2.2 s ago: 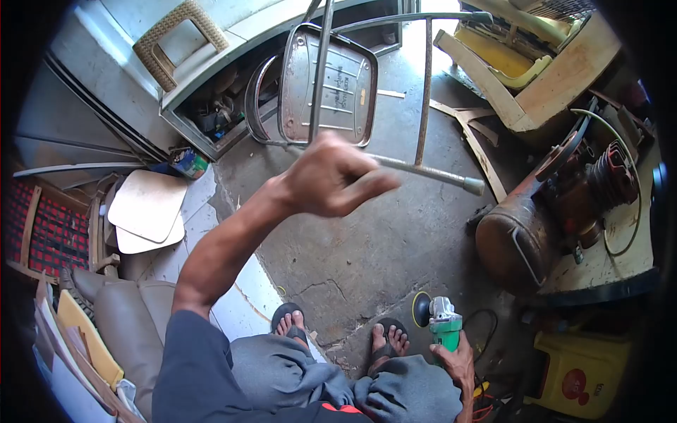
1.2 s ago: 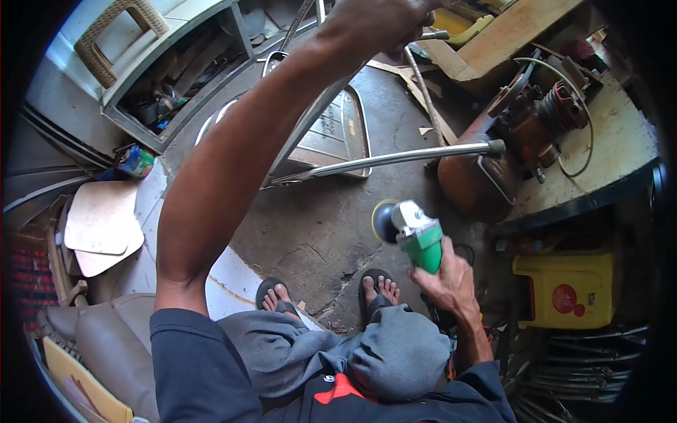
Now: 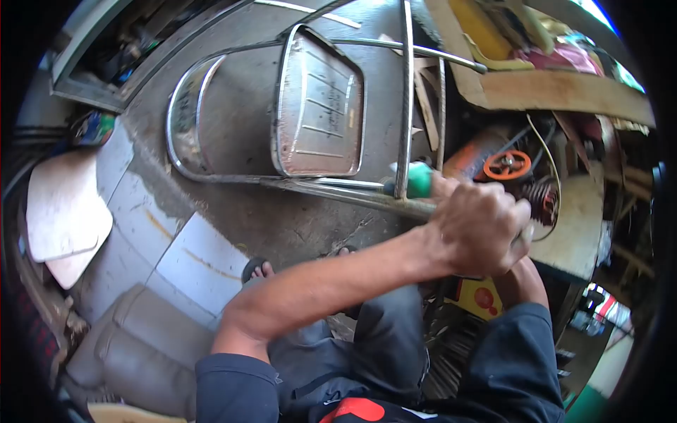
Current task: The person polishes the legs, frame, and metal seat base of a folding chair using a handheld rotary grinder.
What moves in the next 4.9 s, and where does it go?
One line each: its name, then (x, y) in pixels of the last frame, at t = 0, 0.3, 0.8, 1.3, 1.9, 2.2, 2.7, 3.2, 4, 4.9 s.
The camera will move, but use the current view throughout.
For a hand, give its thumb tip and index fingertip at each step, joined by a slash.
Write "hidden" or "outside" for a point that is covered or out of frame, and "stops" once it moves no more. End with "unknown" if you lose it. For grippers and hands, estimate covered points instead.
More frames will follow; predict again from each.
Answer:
metal folding chair: (320, 106) (335, 88) (323, 78) (314, 79) (316, 82) (324, 82) (330, 77) (355, 73) (310, 96) (281, 123)
green angle grinder: (421, 181) (400, 166) (402, 160) (355, 153) (421, 158) (400, 158) (429, 167) (461, 194) (449, 246) (416, 249)
left hand: (525, 235)/(506, 225) (519, 226)/(507, 223) (524, 223)/(505, 216) (519, 223)/(506, 216) (522, 217)/(505, 213) (517, 218)/(503, 216) (516, 218)/(503, 213) (514, 222)/(498, 222) (376, 321)/(357, 306) (329, 336)/(294, 322)
right hand: (394, 197)/(416, 180) (404, 183)/(419, 168) (408, 173)/(419, 161) (363, 170)/(374, 151) (417, 166)/(424, 170) (395, 160)/(404, 168) (432, 176)/(444, 180) (463, 210)/(475, 199) (455, 269)/(466, 246) (429, 265)/(438, 247)

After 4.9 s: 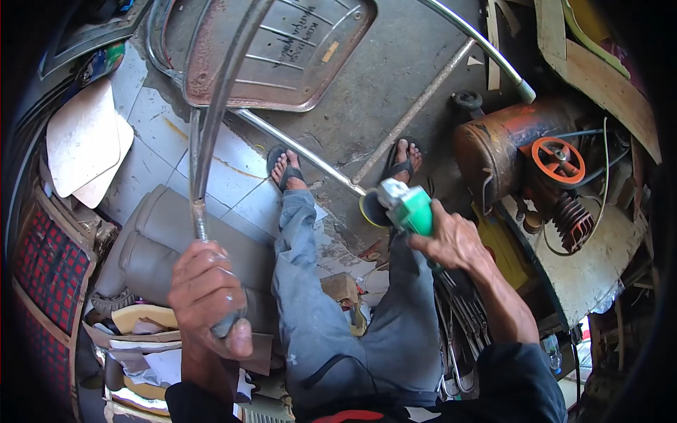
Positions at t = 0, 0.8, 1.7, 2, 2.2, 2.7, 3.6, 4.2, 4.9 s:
metal folding chair: (277, 51) (320, 41) (315, 42) (307, 53) (304, 57) (313, 62) (311, 49) (291, 41) (198, 90)
green angle grinder: (415, 213) (431, 196) (427, 214) (431, 218) (433, 227) (438, 209) (427, 217) (408, 185) (432, 130)
left hand: (255, 322)/(235, 301) (248, 315)/(230, 287) (240, 312)/(230, 283) (240, 313)/(231, 284) (236, 314)/(229, 283) (238, 316)/(229, 283) (239, 313)/(232, 283) (241, 318)/(233, 283) (245, 321)/(236, 288)
right hand: (418, 238)/(440, 218) (433, 209)/(429, 195) (441, 241)/(453, 210) (443, 246)/(457, 218) (442, 255)/(453, 225) (432, 214)/(433, 213) (421, 231)/(426, 214) (430, 204)/(436, 165) (450, 164)/(463, 123)

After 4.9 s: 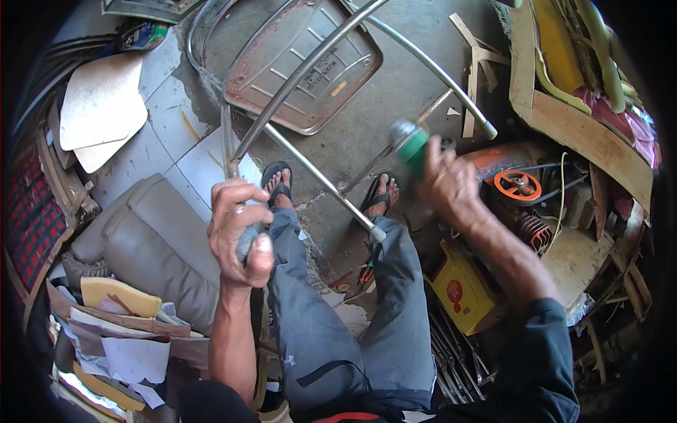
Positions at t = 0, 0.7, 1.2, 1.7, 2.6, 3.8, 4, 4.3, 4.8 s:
metal folding chair: (305, 66) (238, 66) (312, 25) (337, 23) (384, 92) (373, 131) (374, 131) (375, 137) (369, 147)
green angle grinder: (415, 148) (422, 95) (429, 99) (449, 121) (445, 149) (437, 149) (433, 146) (449, 147) (416, 180)
left hand: (273, 239)/(265, 218) (272, 239)/(266, 219) (274, 230)/(263, 214) (274, 230)/(263, 215) (254, 244)/(251, 220) (229, 235)/(231, 228) (229, 230)/(231, 226) (230, 231)/(232, 225) (233, 224)/(233, 220)
right hand: (426, 173)/(438, 144) (424, 111)/(439, 102) (429, 116)/(446, 110) (442, 146)/(466, 127) (431, 161)/(449, 154) (434, 156)/(430, 141) (432, 151)/(424, 139) (440, 156)/(451, 146) (408, 192)/(425, 179)

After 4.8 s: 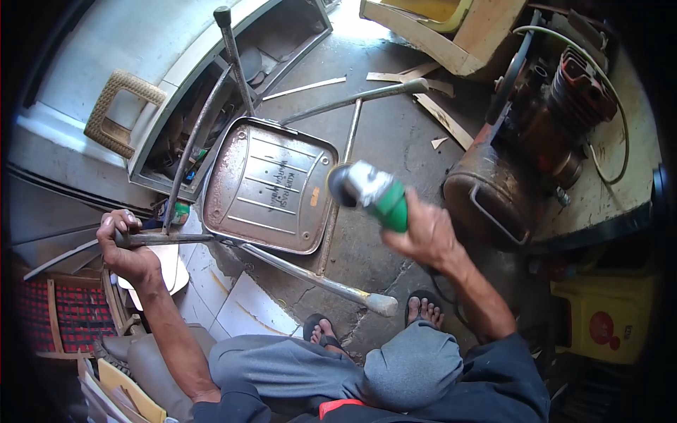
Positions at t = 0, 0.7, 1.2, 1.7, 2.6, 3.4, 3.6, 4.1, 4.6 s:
metal folding chair: (271, 187) (264, 197) (241, 209) (214, 223) (176, 250) (257, 200) (272, 192) (284, 190) (280, 193)
green angle grinder: (388, 204) (379, 231) (353, 250) (329, 263) (295, 252) (372, 259) (381, 252) (394, 161) (381, 188)
right hand: (391, 226)/(403, 196) (392, 257)/(392, 211) (378, 274)/(366, 227) (358, 280)/(346, 236) (314, 276)/(320, 238) (379, 277)/(375, 237) (381, 271)/(386, 232) (387, 185)/(401, 163) (391, 219)/(403, 193)

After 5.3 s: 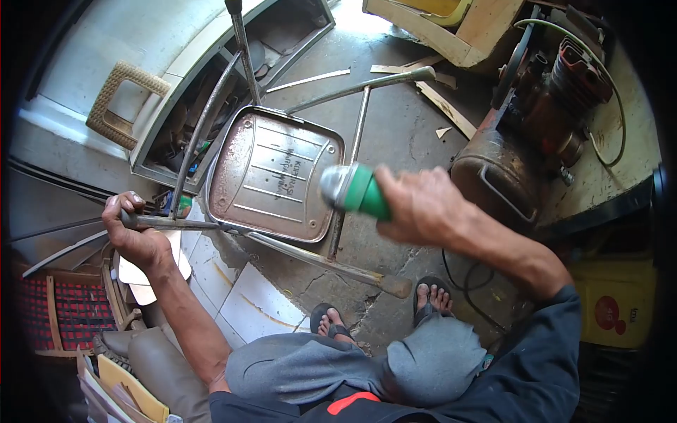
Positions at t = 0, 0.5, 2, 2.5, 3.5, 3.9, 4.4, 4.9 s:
metal folding chair: (275, 176) (271, 173) (300, 167) (297, 170) (298, 180) (296, 187) (290, 187) (274, 191)
green angle grinder: (363, 191) (385, 115) (396, 167) (396, 163) (374, 261) (366, 269) (370, 268) (402, 251)
left hand: (113, 200)/(121, 206) (113, 199)/(123, 208) (107, 201)/(118, 211) (109, 201)/(119, 212) (108, 198)/(120, 207) (110, 201)/(121, 211) (111, 197)/(121, 204) (105, 221)/(119, 206)
right hand: (395, 208)/(397, 185) (386, 142)/(408, 123) (394, 164)/(388, 165) (401, 151)/(383, 158) (372, 268)/(364, 263) (356, 285)/(356, 273) (353, 289)/(369, 266) (386, 270)/(409, 248)

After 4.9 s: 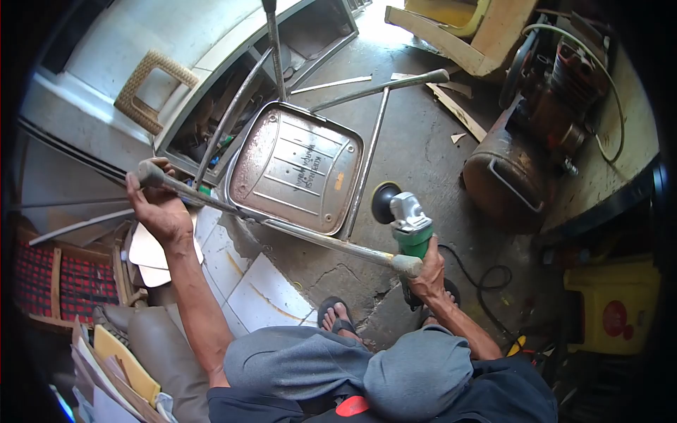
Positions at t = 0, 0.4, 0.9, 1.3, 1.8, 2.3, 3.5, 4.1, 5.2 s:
metal folding chair: (296, 169) (294, 171) (300, 172) (284, 168) (259, 182) (259, 243) (259, 269) stops
green angle grinder: (414, 241) (452, 214) (454, 216) (483, 228) (480, 235) (426, 216) (402, 192) (420, 189) (408, 187)
left hand: (132, 178)/(148, 166) (218, 206)/(231, 209) (240, 198)/(249, 196) (202, 178)/(205, 177) (173, 182)/(176, 182) (161, 207)/(161, 206) (161, 252)/(164, 246) stops
right hand: (397, 258)/(420, 239) (431, 232)/(453, 210) (432, 234)/(455, 207) (466, 240)/(487, 214) (463, 248)/(485, 232) (422, 233)/(442, 215) (409, 197)/(419, 192) (418, 209)/(437, 193) (415, 201)/(427, 186)

